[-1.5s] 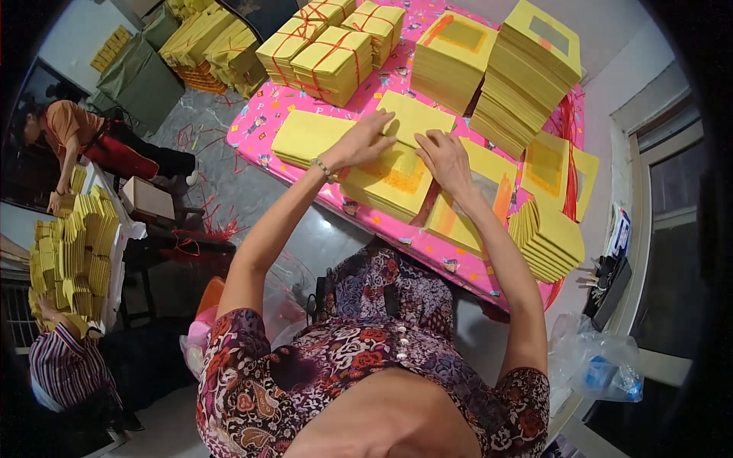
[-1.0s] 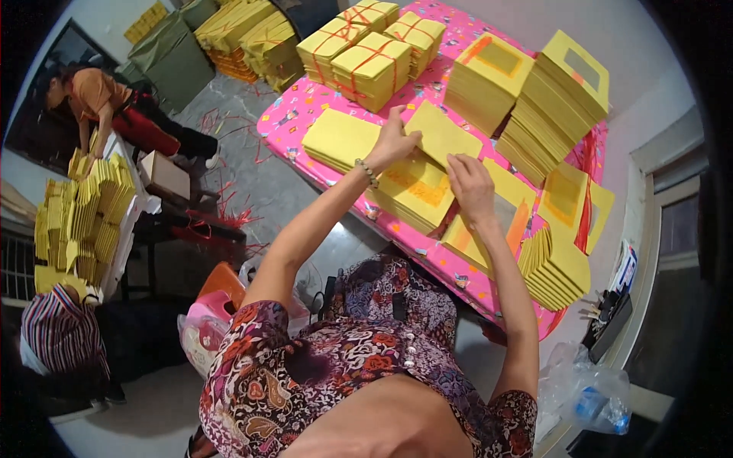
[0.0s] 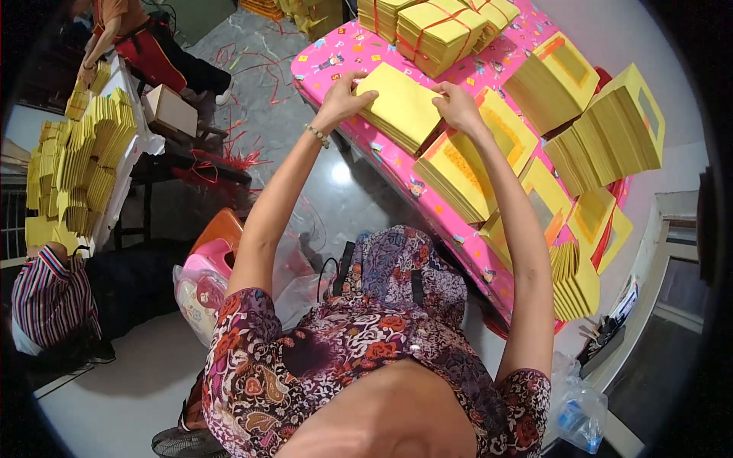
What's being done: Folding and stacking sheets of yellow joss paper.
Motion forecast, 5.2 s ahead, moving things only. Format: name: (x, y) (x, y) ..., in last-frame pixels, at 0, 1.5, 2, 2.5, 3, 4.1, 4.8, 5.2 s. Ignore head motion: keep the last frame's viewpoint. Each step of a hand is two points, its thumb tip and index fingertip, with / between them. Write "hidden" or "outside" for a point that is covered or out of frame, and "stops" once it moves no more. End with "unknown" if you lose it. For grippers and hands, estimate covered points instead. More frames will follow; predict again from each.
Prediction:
yellow joss paper with gold foil: (475, 155) (487, 148) (485, 147) (487, 145) (487, 147) (501, 146) (502, 125) (499, 125)
left hand: (376, 93)/(365, 76) (406, 130)/(407, 117) (427, 168)/(423, 144) (430, 165)/(424, 142) (431, 165)/(424, 142) (458, 155)/(465, 142) (491, 174)/(509, 139) (495, 173)/(509, 138)
right hand: (434, 99)/(434, 89) (473, 208)/(486, 186) (479, 200)/(480, 197) (486, 195)/(483, 192) (487, 195)/(483, 192) (489, 186)/(497, 175) (517, 128)/(523, 124) (501, 110)/(500, 104)

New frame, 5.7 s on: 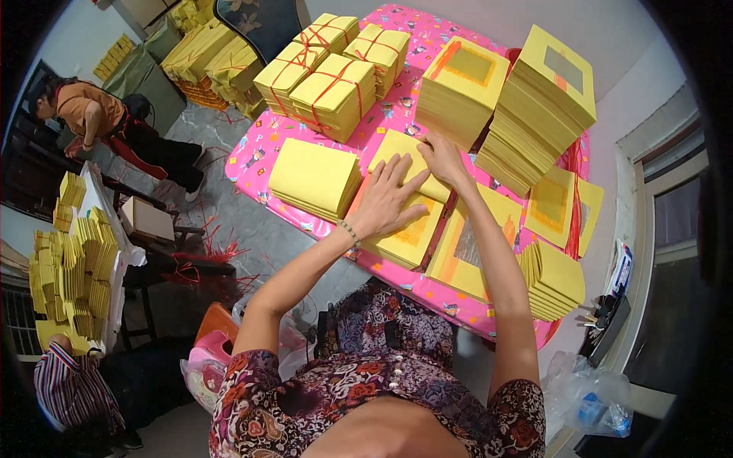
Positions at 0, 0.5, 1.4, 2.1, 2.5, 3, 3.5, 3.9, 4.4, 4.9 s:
yellow joss paper with gold foil: (413, 163) (410, 163) (411, 164) (415, 161) (415, 162) (417, 157) (415, 160) (405, 164) (311, 156) (325, 173)
left hand: (425, 209)/(429, 171) (419, 214)/(415, 175) (411, 215)/(408, 176) (406, 212)/(408, 172) (407, 213)/(412, 176) (408, 199)/(406, 165) (410, 181)/(375, 164) (391, 173)/(359, 147) (290, 167)/(267, 154) (307, 179)/(281, 167)
right hand: (420, 145)/(420, 138) (421, 150)/(423, 138) (433, 195)/(442, 198) (409, 226)/(419, 185) (408, 227)/(414, 188) (418, 209)/(418, 181) (429, 194)/(431, 183) (435, 182)/(445, 157) (344, 148)/(348, 130) (350, 165)/(354, 148)

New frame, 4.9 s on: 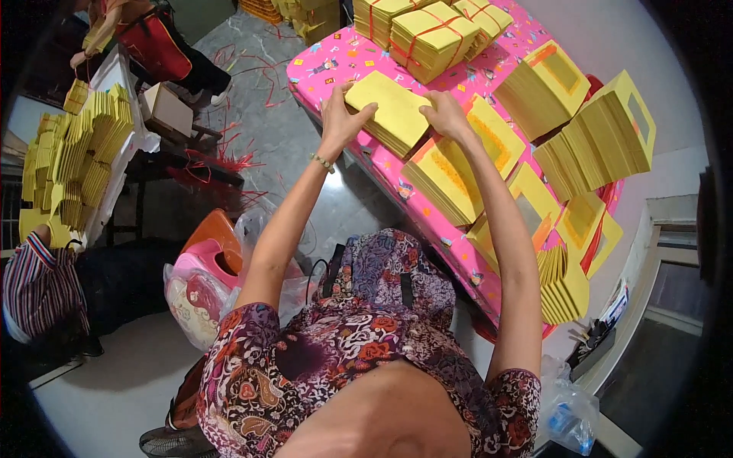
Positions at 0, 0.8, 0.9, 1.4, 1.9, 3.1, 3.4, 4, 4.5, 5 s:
yellow joss paper with gold foil: (467, 155) (467, 155) (467, 155) (471, 150) (473, 151) (473, 151) (472, 151) (473, 151) (474, 152) (483, 152)
left hand: (372, 105)/(347, 85) (373, 111)/(351, 85) (370, 108)/(348, 82) (370, 96)/(355, 73) (382, 127)/(382, 112) (417, 164)/(415, 148) (419, 166)/(416, 148) (421, 168)/(415, 149) (424, 166)/(416, 148) (433, 172)/(443, 166)
right hand: (418, 108)/(425, 94) (419, 112)/(423, 102) (426, 110)/(427, 98) (451, 203)/(461, 182) (456, 195)/(459, 189) (461, 193)/(459, 187) unknown

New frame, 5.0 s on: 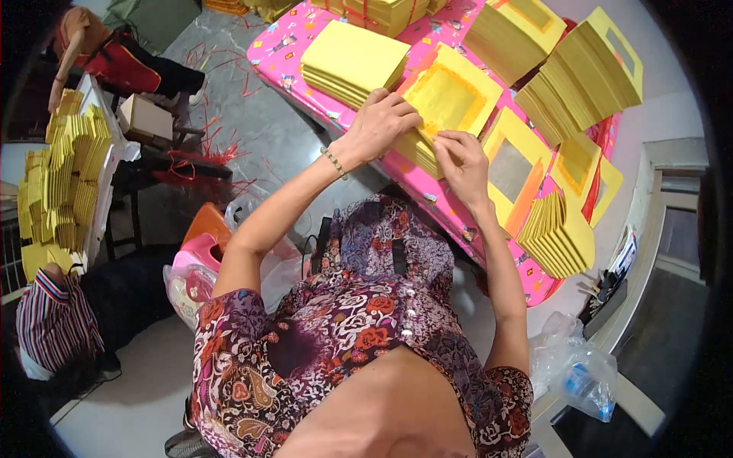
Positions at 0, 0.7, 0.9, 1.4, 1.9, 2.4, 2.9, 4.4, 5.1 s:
yellow joss paper with gold foil: (450, 96) (459, 81) (458, 80) (457, 84) (454, 83) (452, 83) (458, 80) stops
left hand: (407, 129)/(417, 122) (446, 128)/(468, 99) (456, 128)/(472, 92) (460, 130)/(469, 93) (460, 136)/(465, 97) (457, 140)/(463, 101) (448, 135)/(458, 99) (437, 128)/(443, 91) (433, 123)/(431, 85)
right hand: (436, 147)/(438, 138) (483, 82)/(483, 77) (478, 76)/(478, 74) (465, 69)/(467, 69) (461, 71)/(464, 69) (460, 72)/(464, 68) (458, 127)/(464, 104) (441, 135)/(453, 101) (442, 136)/(447, 101)

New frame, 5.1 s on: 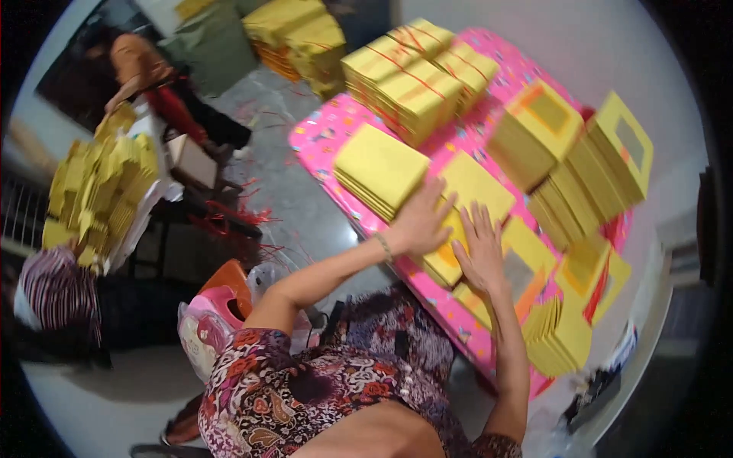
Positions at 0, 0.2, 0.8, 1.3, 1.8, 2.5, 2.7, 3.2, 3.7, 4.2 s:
yellow joss paper with gold foil: (475, 188) (476, 194) (476, 192) (478, 183) (471, 195) (399, 156) (392, 164) (389, 173) stops
left hand: (449, 229)/(452, 193) (456, 230)/(460, 194) (455, 231)/(463, 198) (471, 225)/(464, 196) (463, 204)/(458, 191) (386, 197)/(382, 179) (387, 198)/(381, 181) (385, 196)/(365, 176) (384, 196)/(367, 170) (394, 197)/(382, 174)
right hand: (456, 242)/(465, 209) (459, 246)/(470, 213) (467, 240)/(474, 211) (478, 210)/(483, 196) (491, 209)/(505, 191) (427, 143)/(424, 145) (416, 151)/(417, 151) (413, 162)/(421, 161) stops

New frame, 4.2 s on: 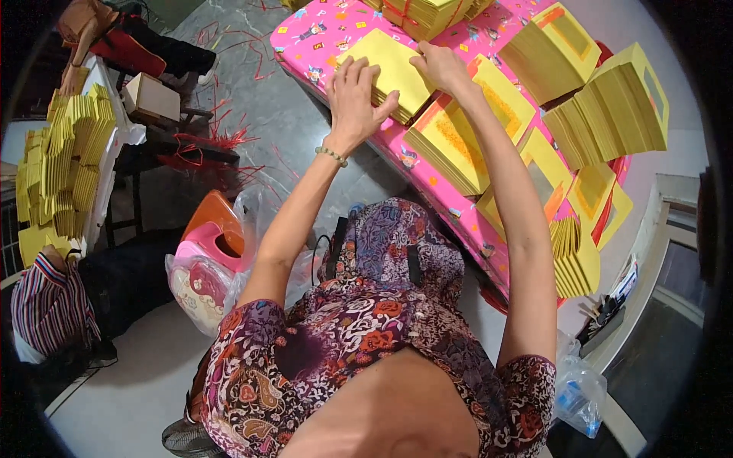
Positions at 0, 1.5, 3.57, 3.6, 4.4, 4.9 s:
yellow joss paper with gold foil: (473, 121) (478, 113) (478, 113) (478, 113) (485, 110) (489, 95)
left hand: (396, 96)/(380, 70) (417, 138)/(407, 116) (428, 131)/(417, 116) (428, 131)/(418, 116) (444, 130)/(444, 125) (473, 145)/(499, 117)
right hand: (409, 60)/(419, 54) (468, 163)/(468, 157) (470, 160)/(467, 157) (470, 160)/(467, 157) (466, 165)/(473, 151) (516, 100)/(515, 95)

